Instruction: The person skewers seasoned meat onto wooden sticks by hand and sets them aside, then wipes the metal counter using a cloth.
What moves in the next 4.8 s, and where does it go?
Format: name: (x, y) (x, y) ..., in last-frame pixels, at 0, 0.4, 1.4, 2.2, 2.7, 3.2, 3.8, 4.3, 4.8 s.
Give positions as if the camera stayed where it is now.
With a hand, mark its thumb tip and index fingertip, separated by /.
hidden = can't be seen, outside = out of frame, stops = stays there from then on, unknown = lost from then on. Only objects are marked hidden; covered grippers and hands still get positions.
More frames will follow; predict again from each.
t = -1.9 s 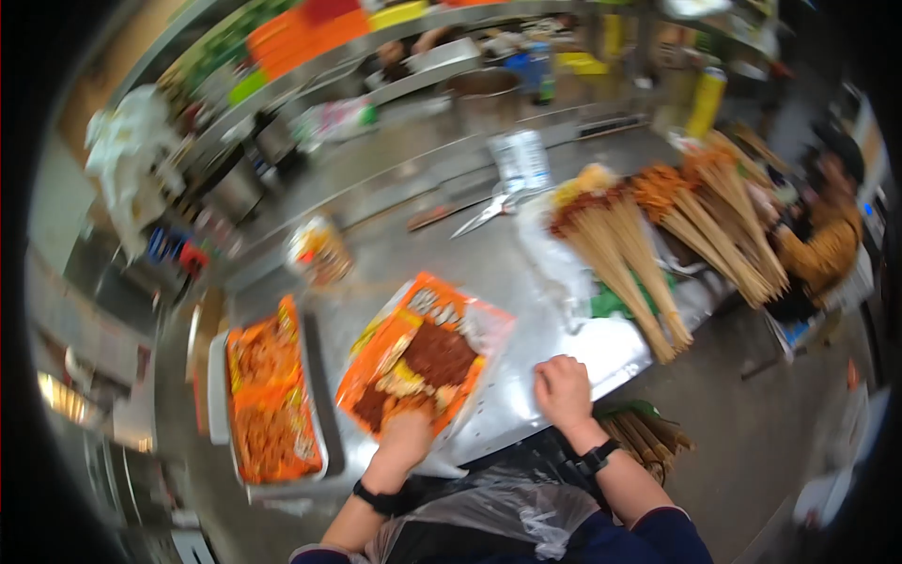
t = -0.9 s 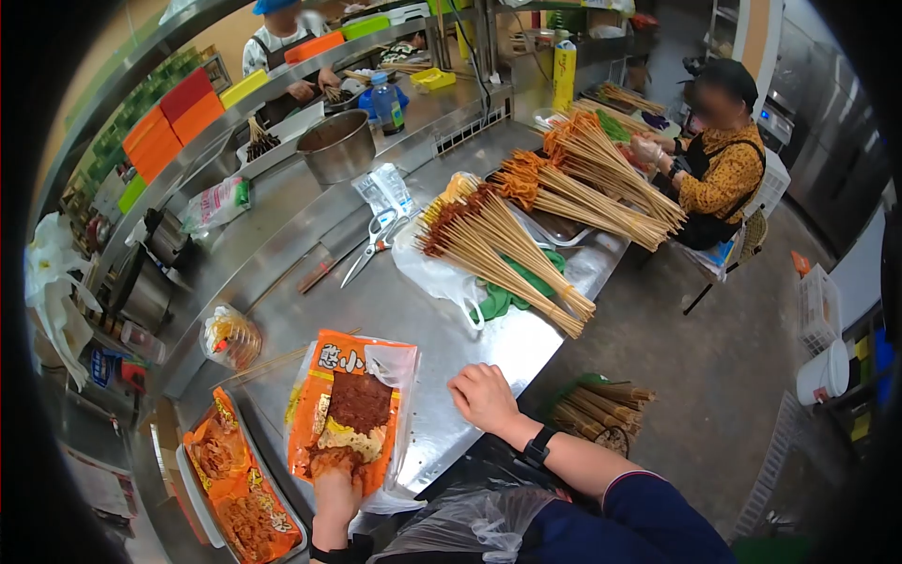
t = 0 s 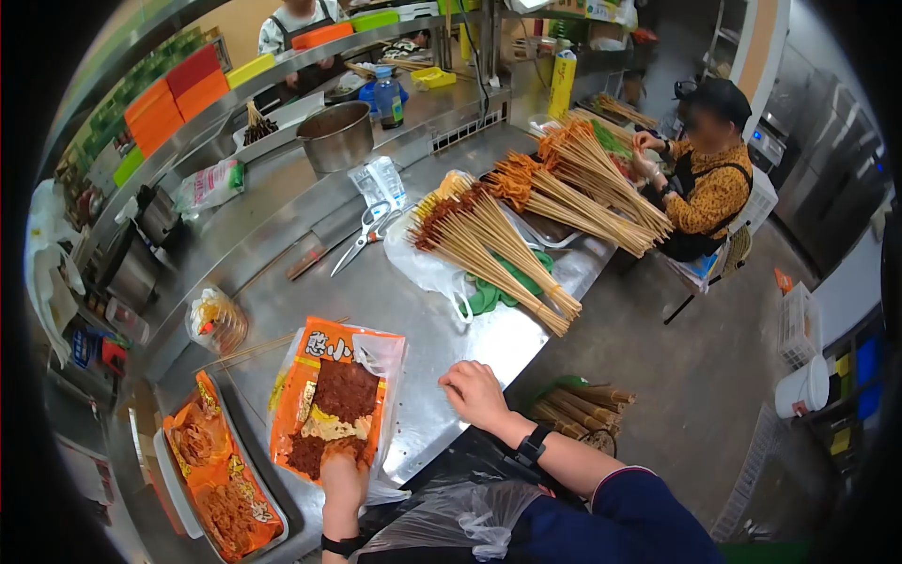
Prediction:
bundle of bare wooden skewers: hidden hidden hidden hidden hidden hidden (566, 425) (591, 432) (586, 443)
left hand: (360, 457)/(357, 446) (359, 455)/(353, 451) (370, 447)/(368, 447) (376, 446)/(372, 445) (367, 449)/(360, 449) (366, 449)/(357, 449) (367, 451)/(358, 448) (365, 452)/(356, 450) (362, 458)/(352, 455)
right hand: (451, 384)/(448, 380) (482, 375)/(478, 371) (628, 402)/(627, 399) (624, 410)/(624, 411) (623, 409)/(631, 405) (582, 425)/(585, 424) (577, 424)/(581, 428) (615, 451)/(624, 452) (607, 470)/(616, 472)

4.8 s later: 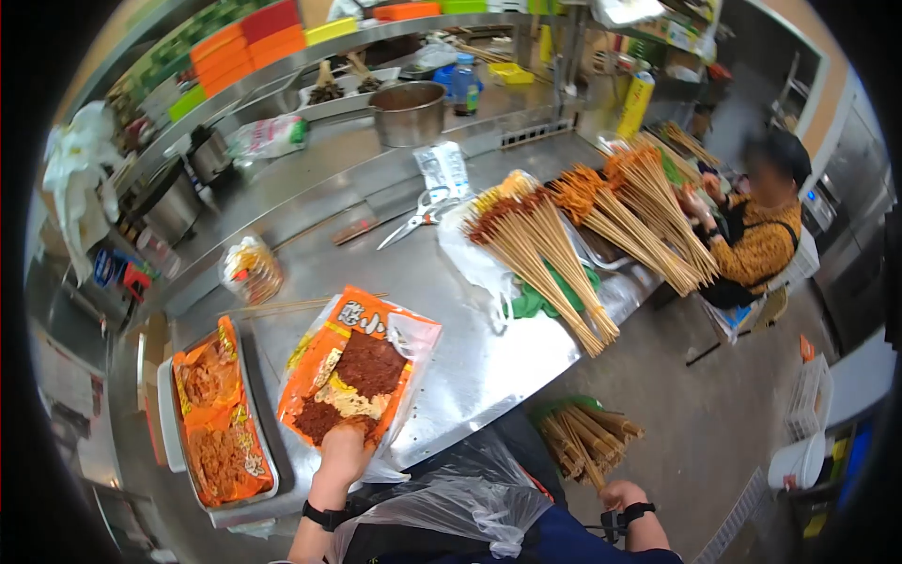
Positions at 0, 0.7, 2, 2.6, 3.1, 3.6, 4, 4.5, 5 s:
bundle of bare wooden skewers: (588, 465) hidden (561, 286) (481, 361) (481, 326) (554, 252) (445, 285) (443, 299) (445, 297)
piece of seasoned meat: (352, 426) hidden (307, 408) (372, 398) (366, 395) (320, 419) (299, 406) (319, 387) (322, 394)

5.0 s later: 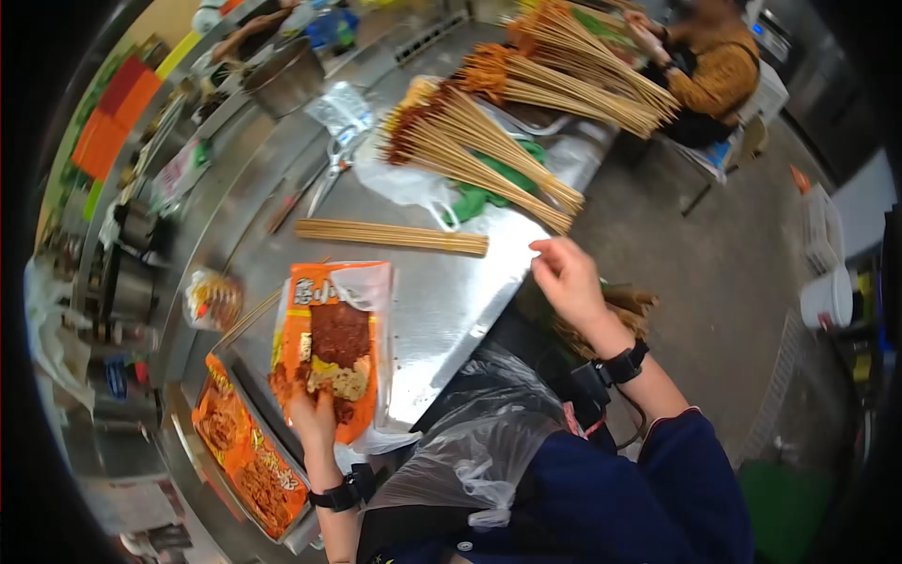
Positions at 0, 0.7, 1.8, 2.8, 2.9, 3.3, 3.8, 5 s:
piece of seasoned meat: (299, 386) (302, 395) (299, 391) (299, 406) (298, 409) (301, 406) (276, 386) (296, 385)
left hand: (324, 383)/(308, 365) (313, 392)/(302, 373) (318, 399)/(313, 378) (318, 415)/(310, 394) (314, 414)/(304, 394) (315, 411)/(309, 392) (283, 389)/(280, 374) (308, 385)/(305, 379)
right hand: (541, 261)/(538, 247) (680, 291)/(681, 284) (642, 378)/(646, 370) (640, 405)/(643, 398) (629, 395)/(632, 387) (607, 386)/(610, 377) (618, 359)/(617, 354) (590, 347)/(587, 344)

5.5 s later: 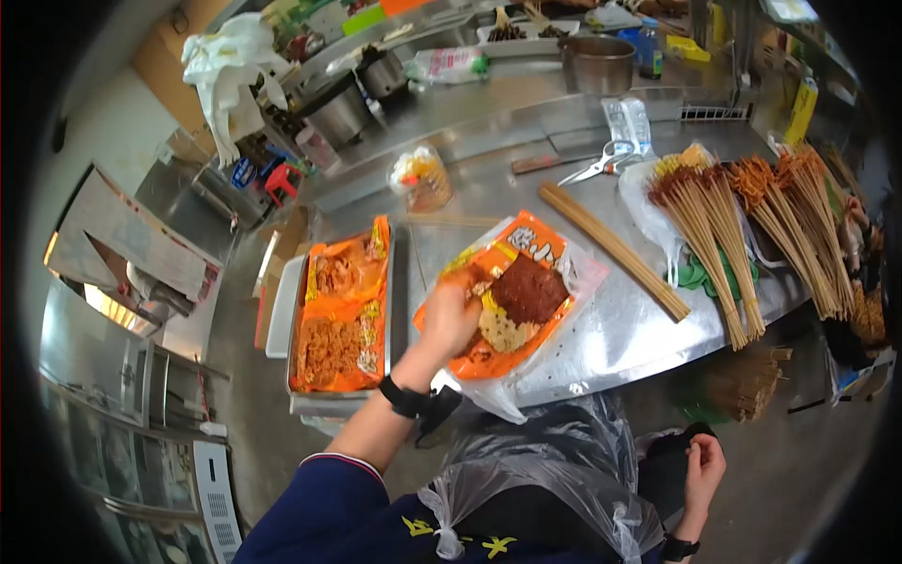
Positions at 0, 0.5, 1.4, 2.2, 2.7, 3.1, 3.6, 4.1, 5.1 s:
green cloth: (709, 274) (709, 274) (709, 274) (705, 273) (729, 260) (753, 241) (709, 287) (723, 266) (628, 228)
piece of seasoned meat: (462, 283) (481, 300) (439, 321) (460, 315) (455, 319) (457, 321) (463, 320) (455, 318) (443, 315)
left hand: (466, 295)/(486, 277) (483, 310)/(487, 296) (440, 310)/(449, 302) (464, 310)/(471, 301) (457, 315)/(465, 302) (462, 317)/(471, 307) (467, 314)/(472, 303) (464, 314)/(471, 302) (445, 311)/(452, 303)
right hand: (697, 440)/(696, 436) (682, 396)/(681, 391) (641, 291)/(639, 282) (713, 291)/(718, 275) (754, 248)/(752, 249) (811, 228)/(800, 213) (731, 268)/(738, 251) (738, 260)/(744, 233) (628, 233)/(617, 216)

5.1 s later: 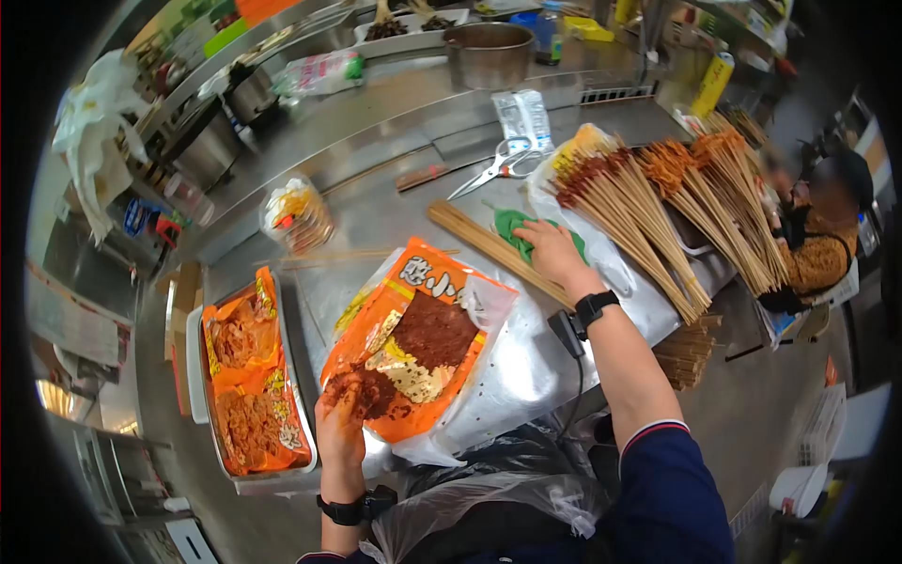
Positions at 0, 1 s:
green cloth: (533, 235) (644, 318)
piece of seasoned meat: (350, 389) (377, 389)
left hand: (350, 385)/(356, 374) (388, 382)/(389, 369)
right hand: (535, 246)/(520, 228) (646, 342)/(642, 320)

